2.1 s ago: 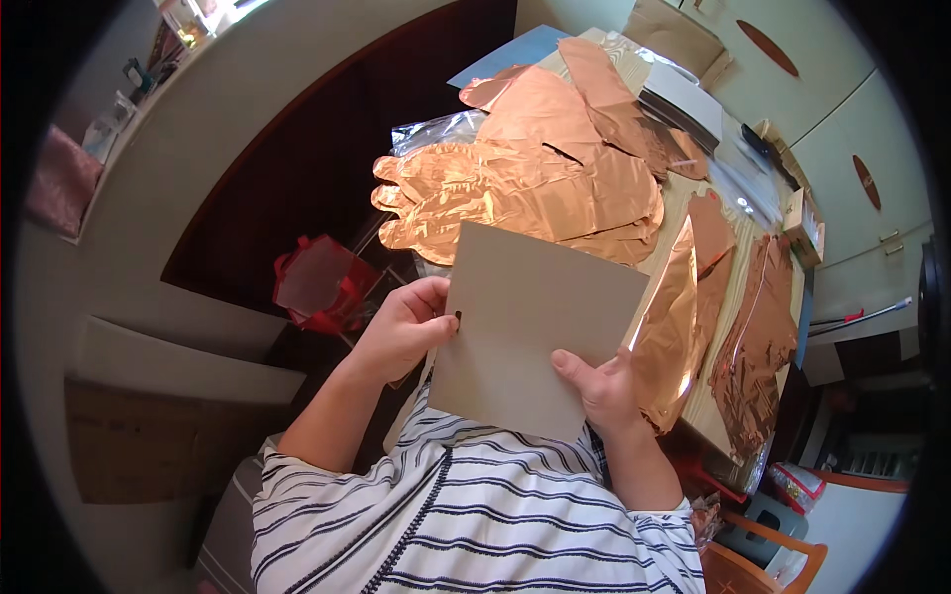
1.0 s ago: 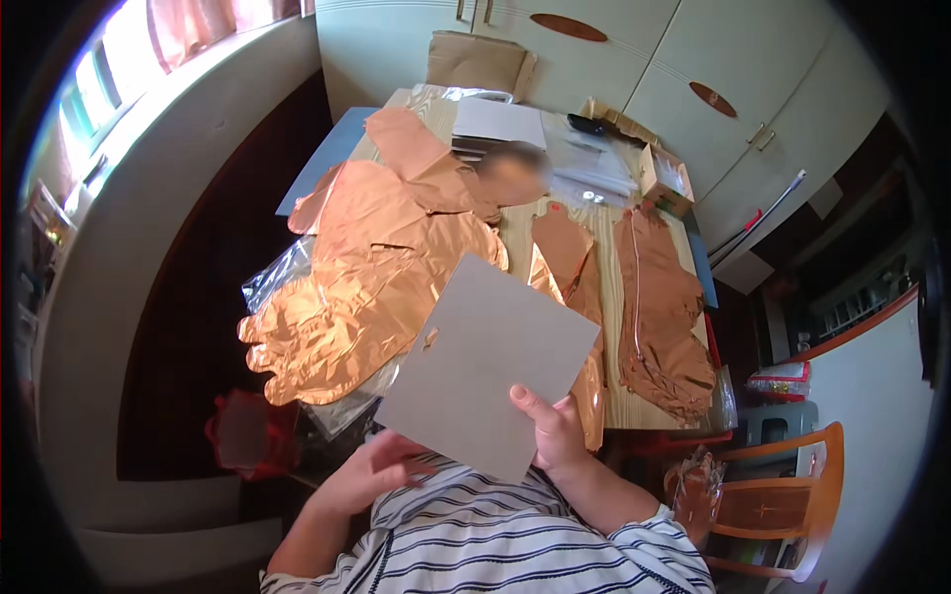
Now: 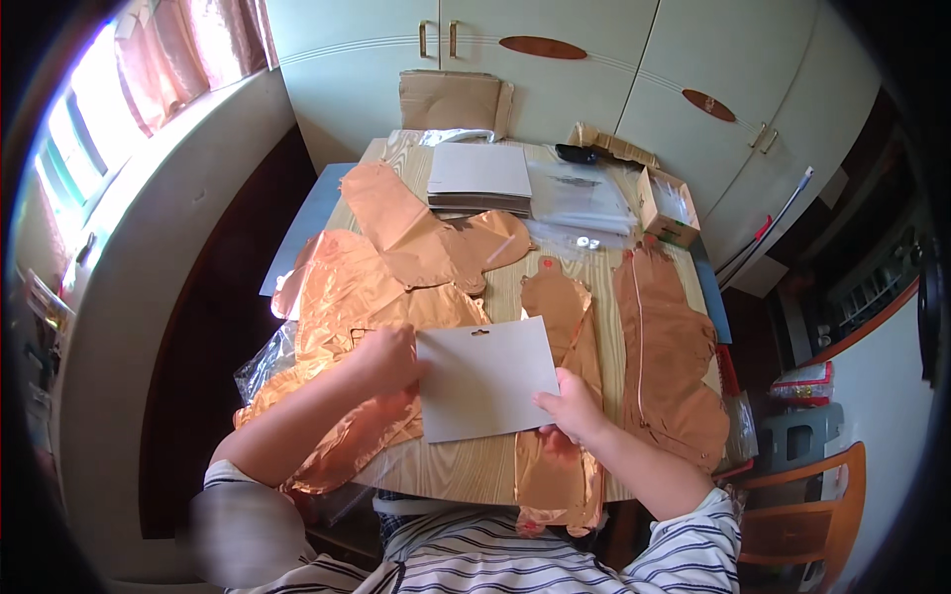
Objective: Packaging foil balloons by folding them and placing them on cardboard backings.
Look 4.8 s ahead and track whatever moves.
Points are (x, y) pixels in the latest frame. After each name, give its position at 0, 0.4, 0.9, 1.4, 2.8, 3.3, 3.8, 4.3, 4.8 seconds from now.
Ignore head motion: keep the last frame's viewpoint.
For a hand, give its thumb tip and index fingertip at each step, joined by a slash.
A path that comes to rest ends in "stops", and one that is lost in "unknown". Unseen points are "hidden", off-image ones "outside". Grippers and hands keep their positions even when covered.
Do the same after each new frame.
grey cardboard backings with hang slot: (487, 380) (486, 377) (469, 389) stops
grey cardboard backings with hang slot: (480, 169) (480, 169) (483, 170) (477, 172) (519, 348) (496, 362) (433, 479) (414, 536) (401, 540)
left hand: (428, 357)/(408, 327) (441, 204)/(417, 173) (447, 178)/(419, 168) (432, 176)/(416, 168) (452, 358)/(458, 336) (447, 381)/(451, 364) (367, 513)/(375, 484) (362, 535)/(370, 515) (354, 533)/(359, 520)
right hand: (532, 393)/(534, 382) (548, 385)/(556, 387) (530, 196)/(539, 179) (525, 203)/(531, 183) (565, 357)/(564, 328) (553, 374)/(548, 348) (472, 493)/(467, 468) (445, 538)/(434, 525) (426, 541)/(419, 532)

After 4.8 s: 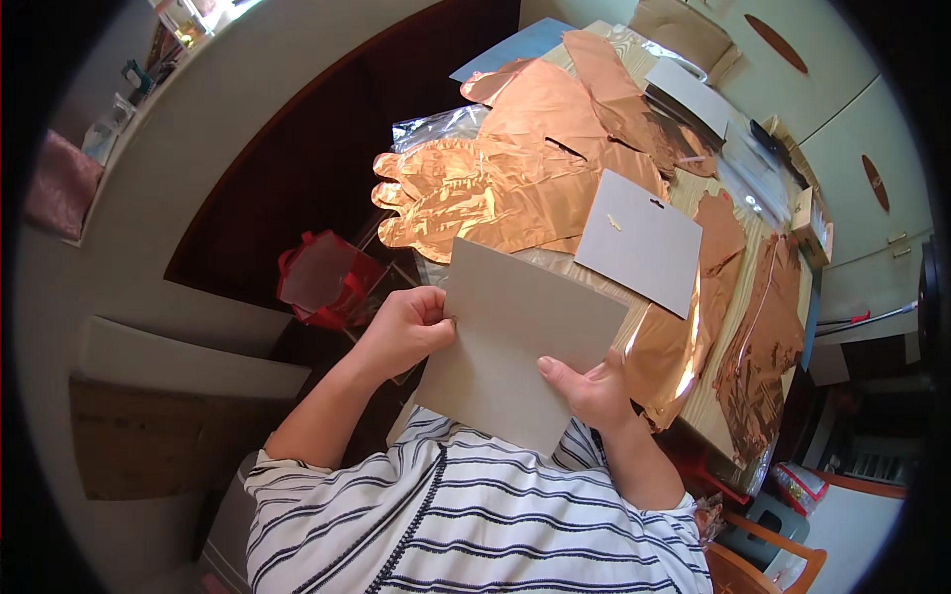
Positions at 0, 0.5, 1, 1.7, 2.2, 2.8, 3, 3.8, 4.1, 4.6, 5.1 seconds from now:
grey cardboard backings with hang slot: (517, 345) (511, 342) (521, 340) (526, 350) (550, 336) (535, 338) (535, 336) (554, 340) (561, 346) stops
left hand: (454, 323)/(465, 312) (450, 328)/(464, 307) (448, 344)/(465, 319) (463, 343)/(478, 323) (470, 314)/(490, 300) (443, 325)/(448, 328) (413, 345)/(417, 331) (475, 340)/(478, 322) (485, 347)/(492, 333) (477, 364)/(491, 349) (501, 345)/(499, 334)
right hand: (544, 358)/(540, 344) (535, 359)/(531, 345) (545, 361)/(543, 339) (550, 375)/(550, 356) (582, 364)/(586, 331) (574, 363)/(571, 329) (570, 363)/(575, 328) (580, 371)/(589, 340) (588, 379)/(594, 346) (583, 377)/(589, 350) (585, 370)/(587, 350)

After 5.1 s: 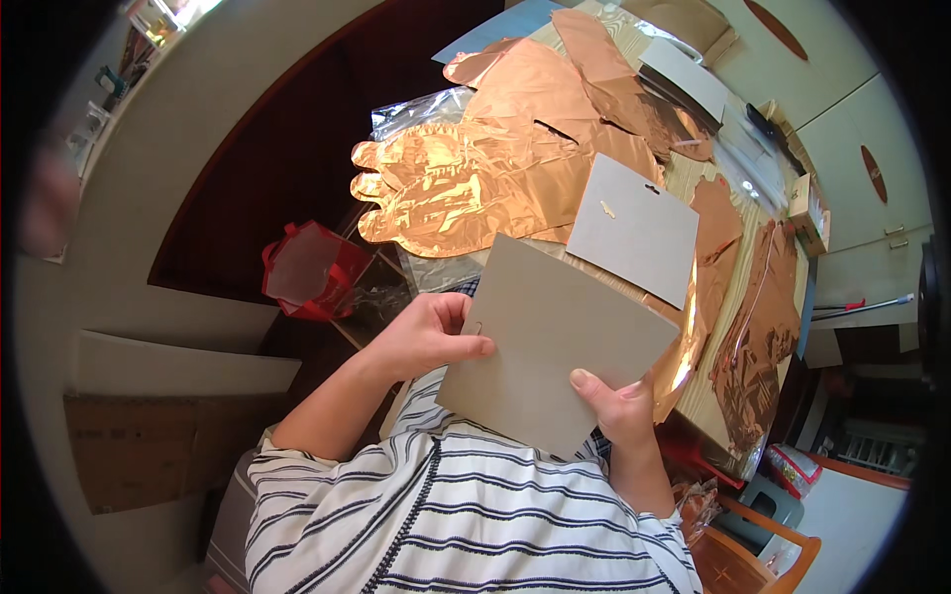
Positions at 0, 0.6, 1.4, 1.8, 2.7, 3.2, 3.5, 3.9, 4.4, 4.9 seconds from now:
grey cardboard backings with hang slot: (550, 346) (545, 326) (675, 285) (706, 312) (684, 272) (646, 233) stops
left hand: (491, 344)/(488, 332) (382, 294)/(385, 277) (620, 291)/(630, 264) (607, 220)/(602, 198) (487, 368)/(486, 349) (597, 203)/(562, 162) (595, 202)/(578, 202) (616, 201)/(608, 186) (612, 198)/(599, 184) (607, 193)/(609, 176)
right hand: (579, 369)/(581, 348) (572, 352)/(573, 332) (735, 354)/(707, 305) (745, 333)/(742, 306) (718, 282)/(718, 264) (674, 243)/(683, 235) (667, 245)/(690, 242) stops

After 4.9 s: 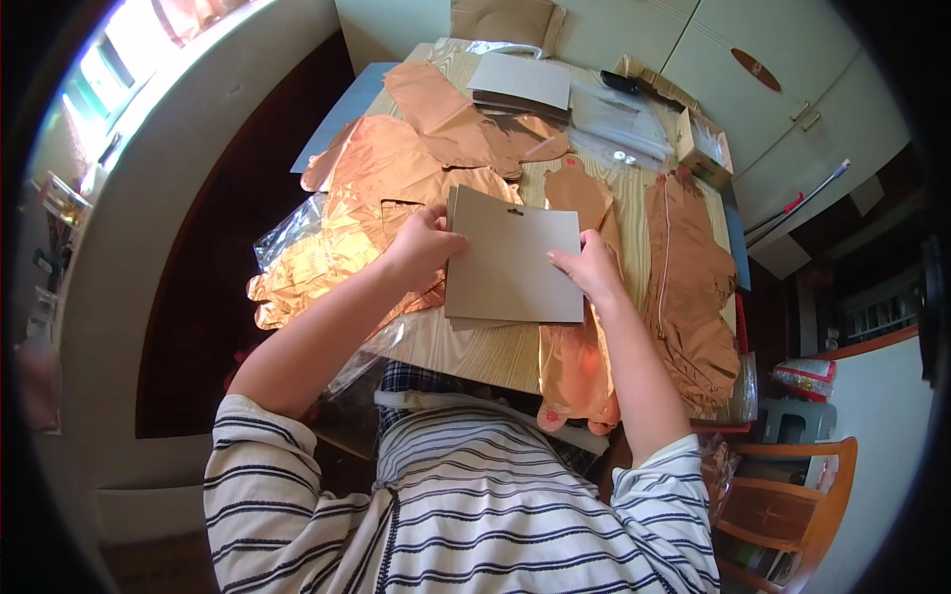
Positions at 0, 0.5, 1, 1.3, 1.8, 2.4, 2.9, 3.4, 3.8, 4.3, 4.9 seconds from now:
grey cardboard backings with hang slot: (510, 267) (543, 263) (530, 265) (538, 181) (535, 70) (523, 80) (524, 82) hidden hidden hidden hidden
grey cardboard backings with hang slot: (514, 263) (544, 266) (527, 273) (536, 190) (535, 71) (523, 79) stops
backing card with FALL print and grey back: hidden hidden hidden hidden hidden (523, 79) (525, 77) (537, 54) (576, 199) (609, 276) (588, 283)
bundle of copper foil letter balloons: (581, 327) (581, 327) (581, 327) (581, 327) (581, 327) (581, 327) (581, 327) (581, 327) (581, 327) (581, 327) (591, 346)
left hand: (464, 239)/(464, 220) (457, 272)/(462, 228) (465, 285)/(465, 251) (484, 194)/(483, 174) (471, 61)/(453, 67) (487, 110)/(478, 75) (494, 101)/(485, 81) (474, 59)/(470, 65) (538, 159)/(549, 158) (537, 384)/(549, 344) (526, 331)/(547, 305)
right hand: (550, 254)/(571, 244) (600, 271)/(607, 243) (567, 291)/(576, 264) (581, 218)/(580, 202) (567, 74)/(569, 80) (541, 117)/(565, 93) (535, 105)/(541, 101) (575, 76)/(574, 74) (619, 245)/(622, 222) (621, 296)/(603, 294) (586, 415)/(581, 377)

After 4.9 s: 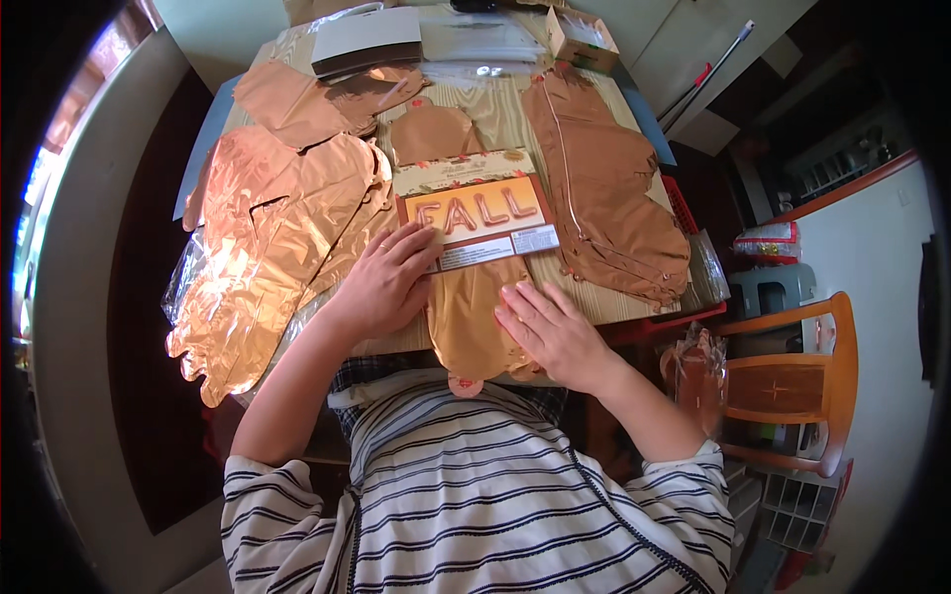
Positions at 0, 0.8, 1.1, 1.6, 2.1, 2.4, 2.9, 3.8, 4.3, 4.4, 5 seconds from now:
backing card with FALL print and grey back: (474, 209) (462, 265) (463, 271) (471, 298) (452, 292) (451, 307) (455, 302) (411, 306) (404, 290) (395, 287) (382, 260)
bundle of copper foil letter balloons: (468, 278) (461, 325) (463, 302) (467, 287) (483, 230) (473, 264) (484, 266) (473, 296) (470, 293) (470, 298) (469, 285)
left hand: (423, 283)/(437, 248) (420, 347)/(434, 317) (424, 347)/(417, 330) (417, 359)/(397, 305) (473, 377)/(490, 335) (442, 377)/(460, 342) (398, 331)/(422, 302) (376, 395)/(402, 345) (388, 327)/(400, 326) (396, 323)/(414, 330) (405, 305)/(413, 311)
right hand: (527, 351)/(504, 313) (524, 329)/(515, 309) (517, 332)/(526, 314) (491, 355)/(485, 336) (528, 311)/(518, 302) (508, 338)/(493, 328) (536, 330)/(539, 297) (514, 344)/(502, 353) (520, 337)/(507, 347) (518, 338)/(505, 349) (517, 303)/(511, 318)

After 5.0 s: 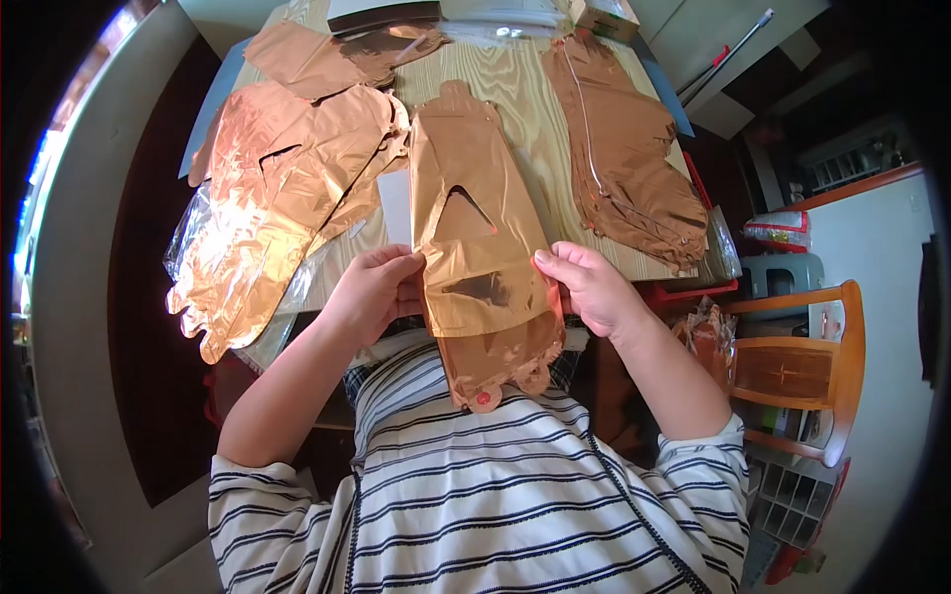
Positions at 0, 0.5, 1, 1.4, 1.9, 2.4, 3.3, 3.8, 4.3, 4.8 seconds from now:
backing card with FALL print and grey back: (401, 212) (401, 212) (401, 212) (401, 212) (401, 212) (404, 200) (425, 190) (427, 184) (428, 201) (428, 201)
bundle of copper foil letter balloons: (478, 249) (476, 245) (475, 235) (478, 229) (479, 229) (482, 230) (491, 241) (495, 235) (496, 244) (494, 247)
left hand: (421, 252)/(428, 259) (423, 253)/(433, 254) (421, 242)/(428, 246) (426, 246)/(426, 238) (435, 252)/(420, 232) (431, 260)/(415, 221) (432, 246)/(447, 219) (452, 247)/(454, 231) (453, 267)/(453, 250) (455, 282)/(450, 257)
right hand: (537, 252)/(530, 268) (531, 234)/(529, 245) (525, 227)/(525, 238) (529, 220)/(525, 226) (533, 216)/(531, 201) (536, 218)/(535, 195) (546, 235)/(547, 218) (551, 242)/(547, 231) (556, 257)/(551, 241) (543, 274)/(551, 248)

